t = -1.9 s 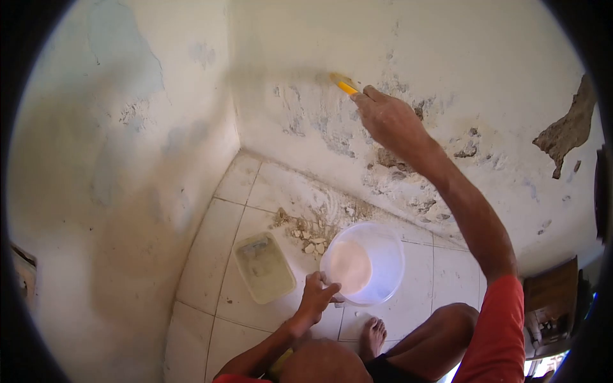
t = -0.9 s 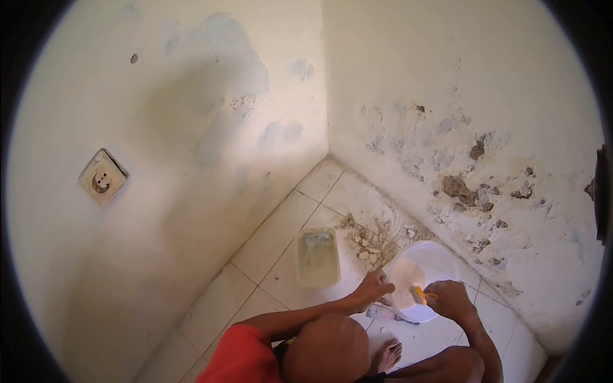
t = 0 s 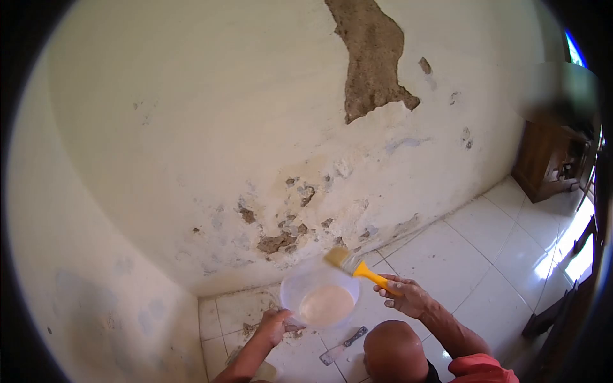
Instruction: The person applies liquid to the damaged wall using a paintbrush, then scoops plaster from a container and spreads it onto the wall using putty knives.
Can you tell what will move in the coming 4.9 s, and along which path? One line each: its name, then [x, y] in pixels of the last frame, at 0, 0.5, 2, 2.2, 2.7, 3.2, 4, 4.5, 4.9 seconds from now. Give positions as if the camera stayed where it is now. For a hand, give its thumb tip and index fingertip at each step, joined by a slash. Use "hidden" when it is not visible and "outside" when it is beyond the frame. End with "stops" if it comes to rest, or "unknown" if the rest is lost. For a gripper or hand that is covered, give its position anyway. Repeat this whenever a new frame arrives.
yellow-handled paintbrush: [362, 270] [511, 97] [345, 279] [360, 282] [373, 264] [360, 234] outside outside outside
translucent white plastic bucket: [320, 292] [321, 288] [327, 295] [328, 286] [344, 264] [349, 220] outside outside outside
left hand: [291, 311]/[295, 309] [289, 308]/[288, 305] [299, 311]/[298, 306] [300, 304]/[301, 300] [309, 278]/[311, 275] [307, 237]/[308, 235] outside outside outside
right hand: [390, 282]/[380, 278] [479, 118]/[482, 99] [363, 274]/[362, 266] [380, 277]/[380, 270] [404, 235]/[394, 244] [363, 236]/[363, 232] outside outside outside

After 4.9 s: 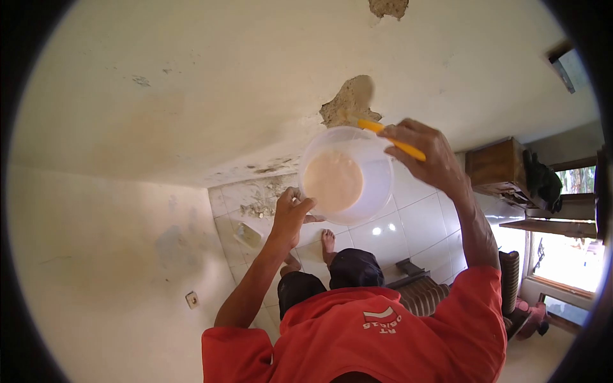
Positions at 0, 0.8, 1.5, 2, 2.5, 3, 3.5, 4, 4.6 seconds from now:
yellow-handled paintbrush: [375, 128] [369, 94] [363, 166] [356, 183] [389, 96] [343, 194] [357, 133] [356, 153] [345, 185]
translucent white plastic bucket: [347, 175] [327, 197] [329, 194] [346, 185] [342, 180] [343, 183] [335, 180] [334, 187] [339, 183]
left hand: [314, 198]/[310, 196] [302, 225]/[298, 222] [304, 222]/[299, 218] [324, 212]/[318, 207] [319, 208]/[313, 208] [323, 211]/[316, 208] [315, 208]/[309, 207] [312, 215]/[308, 212] [322, 210]/[315, 205]
right hand: [388, 152]/[384, 135] [380, 118]/[376, 102] [374, 177]/[370, 164] [368, 196]/[364, 186] [406, 120]/[402, 104] [354, 202]/[348, 194] [369, 150]/[363, 135] [370, 168]/[365, 154] [359, 195]/[354, 184]

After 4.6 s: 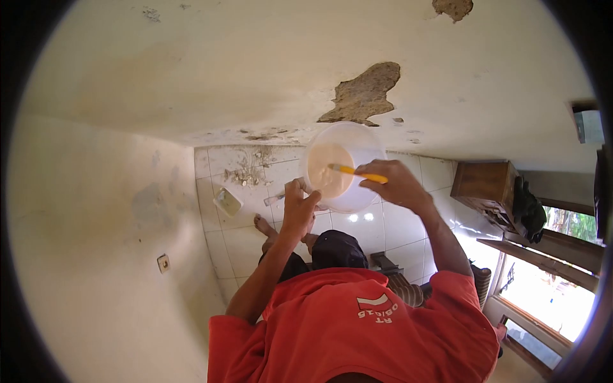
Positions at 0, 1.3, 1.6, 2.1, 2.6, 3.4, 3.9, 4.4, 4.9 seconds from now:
yellow-handled paintbrush: [351, 170] [348, 181] [390, 126] [377, 153] [358, 181] [379, 149] [343, 184] [367, 110] [329, 194]
translucent white plastic bucket: [343, 167] [346, 169] [346, 161] [345, 167] [353, 168] [342, 174] [343, 177] [332, 179] [336, 180]
left hand: [320, 191]/[312, 185] [323, 192]/[315, 188] [323, 182]/[316, 180] [320, 189]/[313, 187] [328, 190]/[320, 184] [320, 194]/[312, 193] [321, 199]/[314, 194] [309, 200]/[303, 198] [314, 202]/[309, 194]
right hand: [364, 184]/[360, 171] [358, 195]/[354, 184] [397, 142]/[396, 130] [386, 169]/[385, 155] [368, 196]/[364, 185] [386, 165]/[385, 152] [352, 196]/[349, 187] [376, 125]/[375, 112] [338, 203]/[334, 195]

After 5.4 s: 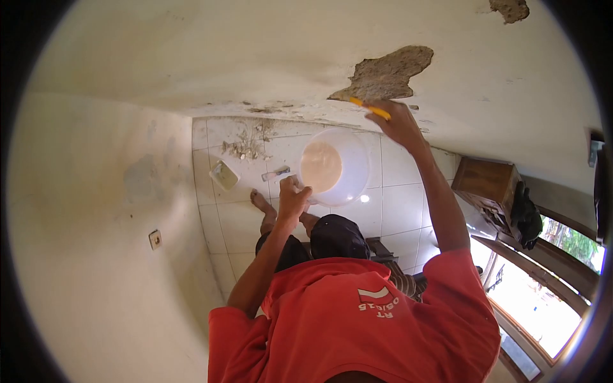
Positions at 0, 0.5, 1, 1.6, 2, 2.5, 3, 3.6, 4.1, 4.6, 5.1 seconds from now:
yellow-handled paintbrush: [361, 103] [377, 117] [371, 146] [355, 121] [371, 119] [413, 89] [540, 80] [395, 195] [346, 201] [376, 212] hidden
translucent white plastic bucket: [333, 167] [328, 164] [309, 170] [275, 181] [284, 177] [290, 178] [300, 178] [331, 172] [368, 176] [354, 175] [350, 174]
left hand: [310, 188]/[304, 181] [304, 185]/[297, 184] [284, 190]/[279, 185] [250, 207]/[245, 202] [255, 204]/[249, 198] [261, 204]/[257, 196] [272, 203]/[267, 197] [297, 200]/[291, 193] [326, 204]/[322, 193] [318, 200]/[312, 192] [312, 200]/[305, 192]
right hand: [368, 117]/[368, 105] [391, 127]/[386, 120] [383, 172]/[375, 162] [344, 127]/[352, 121] [361, 137]/[369, 124] [399, 124]/[416, 103] [528, 134]/[539, 109] [418, 212]/[417, 196] [348, 208]/[354, 196] [381, 221]/[383, 211] [573, 144]/[582, 127]

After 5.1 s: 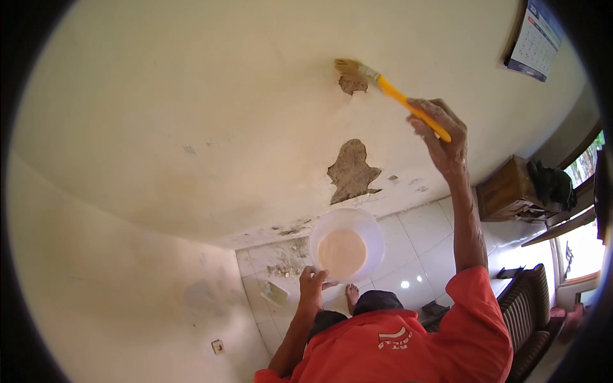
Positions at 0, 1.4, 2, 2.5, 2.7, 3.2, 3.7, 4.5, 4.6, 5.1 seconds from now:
yellow-handled paintbrush: [388, 87] [373, 121] [396, 209] [395, 192] [404, 196] [394, 217] [382, 249] [410, 230] [420, 219] [423, 206]
translucent white plastic bucket: [347, 245] [302, 274] [330, 257] [345, 253] [346, 252] [361, 247] [381, 241] [380, 245] [379, 247] [372, 250]
left hand: [326, 270]/[322, 268] [284, 295]/[282, 291] [310, 274]/[308, 271] [328, 267]/[325, 265] [331, 266]/[326, 265] [346, 256]/[344, 253] [368, 249]/[366, 247] [370, 253]/[368, 253] [368, 257]/[366, 256] [363, 261]/[360, 261]
right hand: [417, 123]/[413, 105] [391, 154]/[394, 138] [404, 223]/[404, 217] [403, 204]/[403, 200] [405, 207]/[405, 203] [400, 224]/[399, 220] [381, 248]/[381, 247] [417, 234]/[415, 232] [424, 227]/[424, 223] [425, 213]/[426, 209]

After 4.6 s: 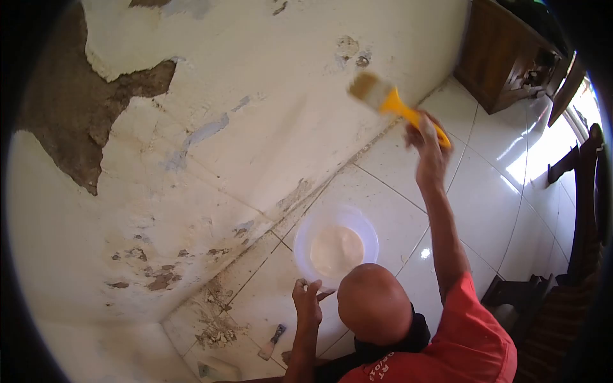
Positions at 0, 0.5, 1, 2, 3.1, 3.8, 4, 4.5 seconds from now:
yellow-handled paintbrush: [395, 104] [382, 83] [374, 80] outside [335, 248] [349, 246] [349, 249] [382, 74]
translucent white plastic bucket: [335, 245] [326, 258] [324, 258] [320, 262] [331, 255] [324, 251] stops
left hand: [318, 280]/[314, 280] [313, 294]/[307, 296] [312, 295]/[307, 297] [311, 301]/[308, 301] [324, 288]/[319, 288] [317, 288]/[313, 288] [314, 287]/[310, 285] [313, 288]/[307, 291]
right hand: [423, 119]/[412, 112] [398, 95]/[396, 87] [381, 97]/[381, 88] [350, 8]/outside [339, 253]/[339, 247] [359, 248]/[356, 242] [359, 249]/[357, 243] [409, 96]/[400, 87]

